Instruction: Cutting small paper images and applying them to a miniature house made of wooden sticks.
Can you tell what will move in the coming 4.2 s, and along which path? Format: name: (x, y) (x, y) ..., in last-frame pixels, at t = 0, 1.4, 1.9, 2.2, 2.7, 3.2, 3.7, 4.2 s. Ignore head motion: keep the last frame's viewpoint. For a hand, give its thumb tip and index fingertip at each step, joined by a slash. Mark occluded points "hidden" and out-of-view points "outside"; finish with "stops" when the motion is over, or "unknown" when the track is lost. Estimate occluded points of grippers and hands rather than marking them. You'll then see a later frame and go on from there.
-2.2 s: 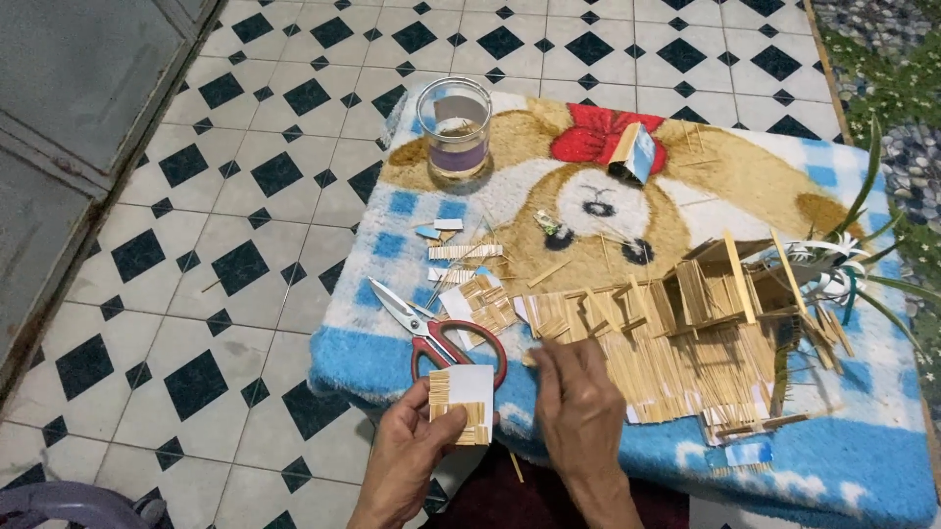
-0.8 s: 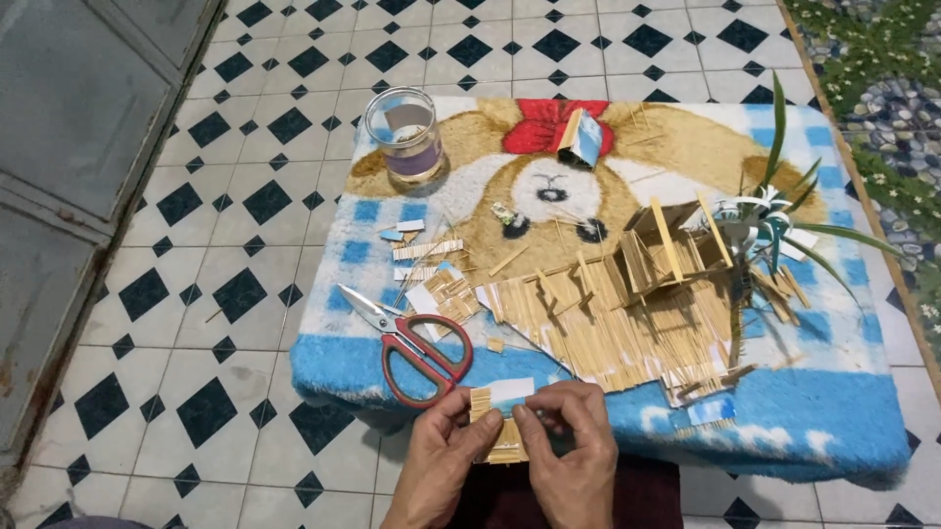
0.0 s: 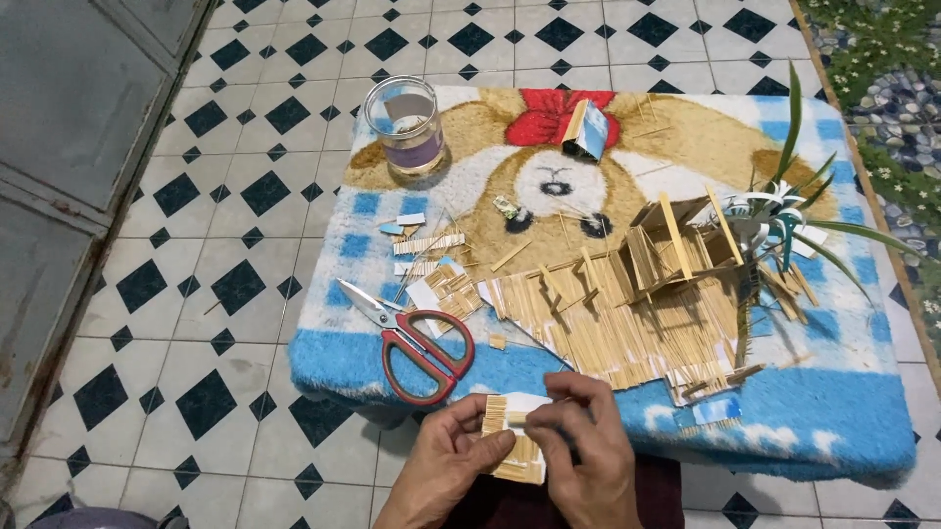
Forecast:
white card panel covered with wooden sticks: (515, 436) (505, 433) (487, 443) (468, 415) (412, 385) (408, 378) (468, 407) (510, 430)
small square stick-covered scrap: (497, 341) (497, 341) (497, 341) (497, 341) (498, 358) (500, 376) (502, 397) (537, 410)
left hand: (515, 433)/(521, 402) (507, 418)/(505, 402) (491, 412)/(490, 415) (466, 411)/(461, 379) (407, 381)/(397, 360) (408, 383)/(398, 350) (465, 400)/(462, 373) (512, 414)/(510, 386)
right hand: (537, 423)/(531, 421) (525, 427)/(531, 425) (499, 424)/(526, 454) (493, 395)/(488, 391) (471, 325)/(470, 306) (484, 343)/(485, 336) (511, 396)/(509, 402) (548, 410)/(541, 405)

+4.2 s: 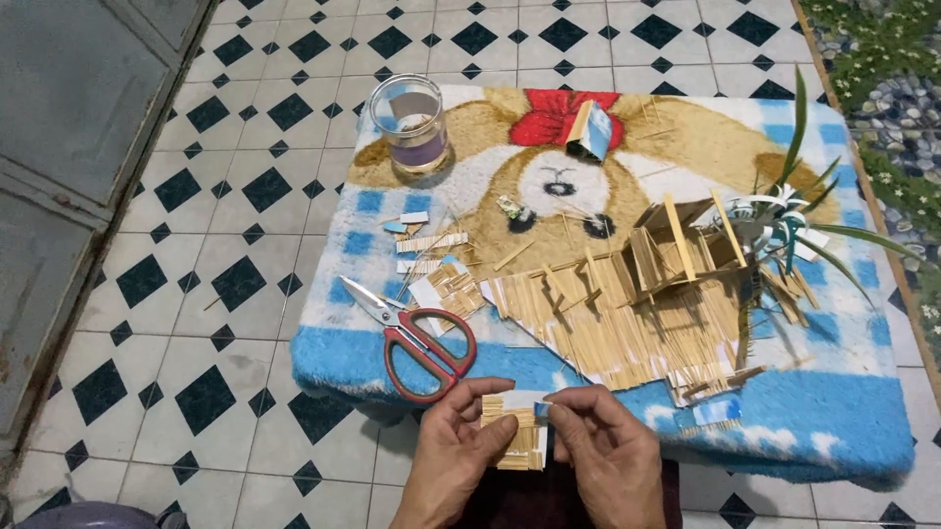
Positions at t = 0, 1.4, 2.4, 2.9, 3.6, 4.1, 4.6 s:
white card panel covered with wooden sticks: (515, 429) (449, 416) (404, 398) (403, 393) (382, 385) (373, 386) (382, 392)
small square stick-covered scrap: (541, 410) hidden (422, 237) stops
blue-backed tapered stick scrap: (394, 226) (394, 226) (394, 226) (394, 226) (394, 226) (391, 223) (411, 259)
left hand: (517, 414)/(514, 386) (439, 393)/(446, 379) (396, 380)/(403, 361) (393, 379)/(399, 355) (375, 370)/(380, 347) (364, 376)/(364, 343) (371, 381)/(371, 347)
right hand: (552, 409)/(545, 405) (461, 317)/(454, 316) (442, 218)/(439, 224) (463, 214)/(463, 217) (440, 261)/(443, 248) (393, 237)/(396, 226) (389, 216)/(388, 212)

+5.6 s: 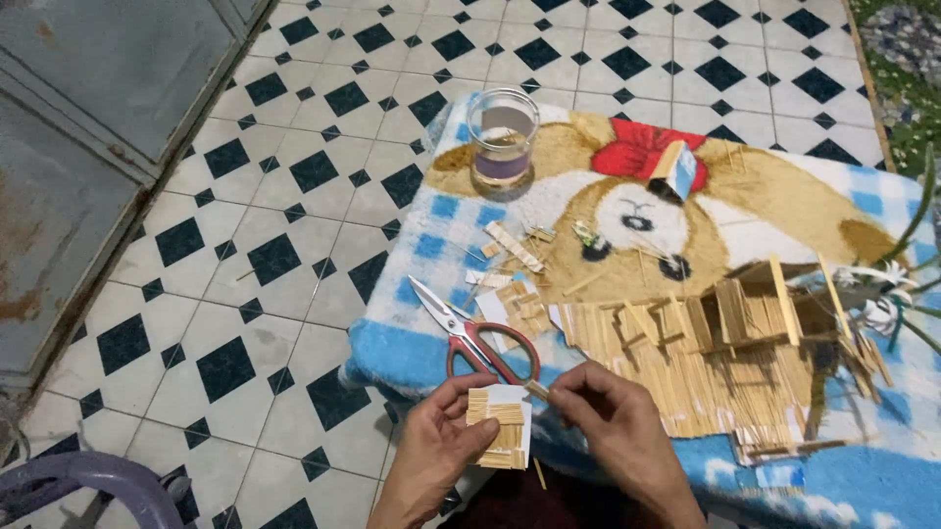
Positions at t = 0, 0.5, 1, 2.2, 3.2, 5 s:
white card panel covered with wooden sticks: (498, 428) (566, 462) (584, 479) (583, 475) (578, 474) (483, 364)
blue-backed tapered stick scrap: (537, 389) (577, 434) hidden hidden hidden hidden
left hand: (500, 421)/(495, 382) (572, 450)/(569, 425) (591, 454)/(587, 434) (586, 444)/(587, 424) (581, 456)/(574, 430) (497, 355)/(480, 328)
right hand: (550, 393)/(555, 403) (596, 432)/(595, 445) (608, 455)/(602, 449) (604, 449)/(612, 462) (617, 446)/(609, 466) unknown

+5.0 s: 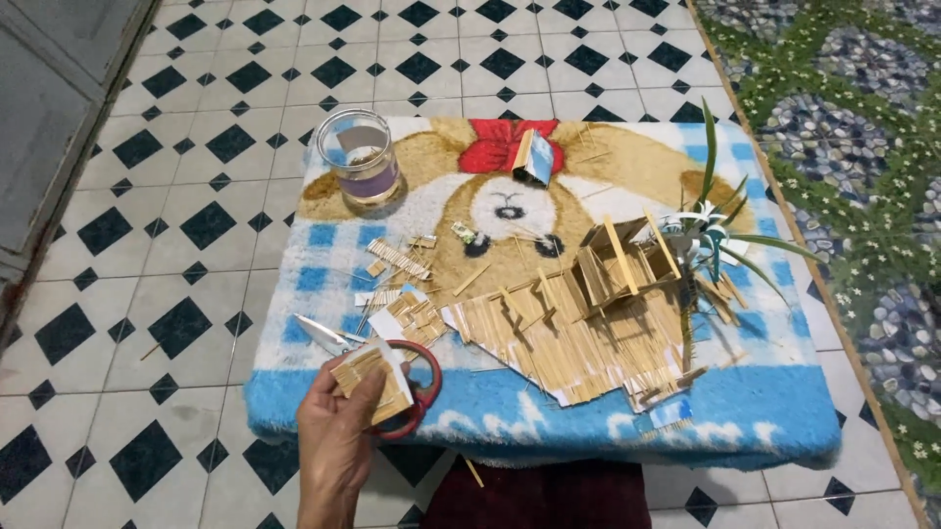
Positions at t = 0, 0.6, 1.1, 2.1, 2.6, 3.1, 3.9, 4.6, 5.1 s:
white card panel covered with wooden sticks: (373, 381) (332, 369) (331, 363) (455, 410) (530, 406) (533, 412) (563, 432) (543, 428) (547, 439)
left hand: (383, 369)/(368, 346) (335, 353)/(322, 343) (328, 354)/(322, 336) (448, 384)/(451, 374) (519, 385)/(519, 381) (531, 391)/(531, 386) (553, 435)/(535, 414) (526, 403)/(518, 408) (543, 438)/(531, 414)

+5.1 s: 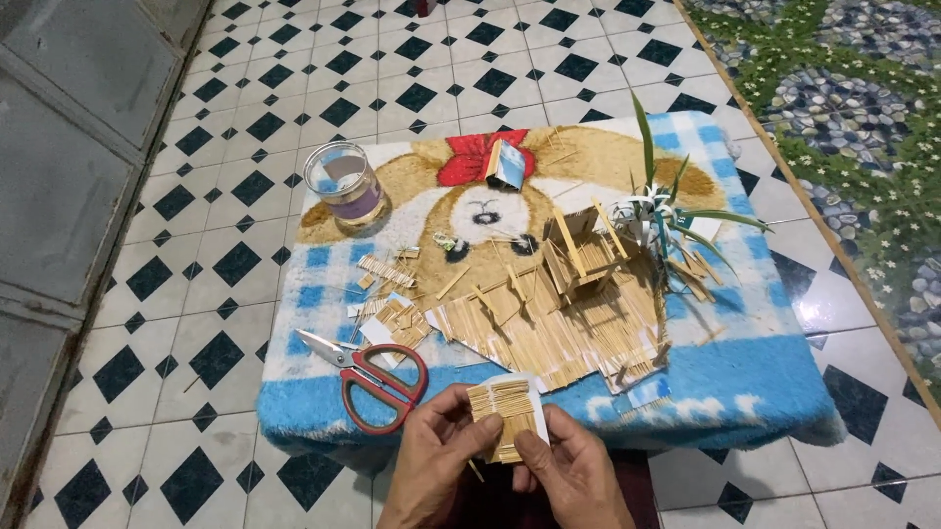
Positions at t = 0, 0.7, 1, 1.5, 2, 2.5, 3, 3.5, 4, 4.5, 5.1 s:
white card panel covered with wooden sticks: (509, 419) (543, 499) (567, 482) (582, 454) (581, 458) (577, 458) (577, 447) (572, 451) (578, 461) (577, 472) (604, 453)
left hand: (502, 417)/(494, 398) (548, 490)/(538, 487) (572, 473)/(572, 461) (588, 436)/(585, 436) (573, 436)/(573, 427) (570, 431)/(567, 422) (566, 425)/(561, 414) (582, 424)/(575, 428) (590, 435)/(583, 434) (592, 441)/(580, 447) (608, 471)/(598, 444)
right hand: (519, 430)/(503, 416) (562, 499)/(549, 502) (585, 483)/(572, 488) (602, 450)/(589, 462) (614, 456)/(598, 472) (599, 464)/(600, 482) (597, 460)/(577, 450) (591, 469)/(580, 476) (614, 451)/(602, 450) (616, 454)/(604, 462) (649, 446)/(635, 462)

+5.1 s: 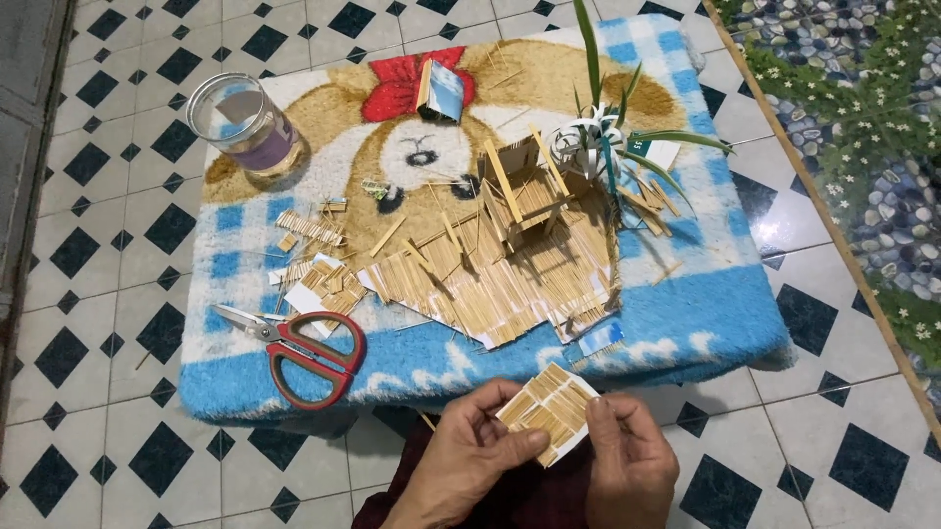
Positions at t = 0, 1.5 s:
white card panel covered with wooden sticks: (548, 414) (533, 385)
left hand: (549, 437)/(541, 407) (525, 405)/(523, 376)
right hand: (596, 402)/(583, 418) (547, 412)/(554, 393)

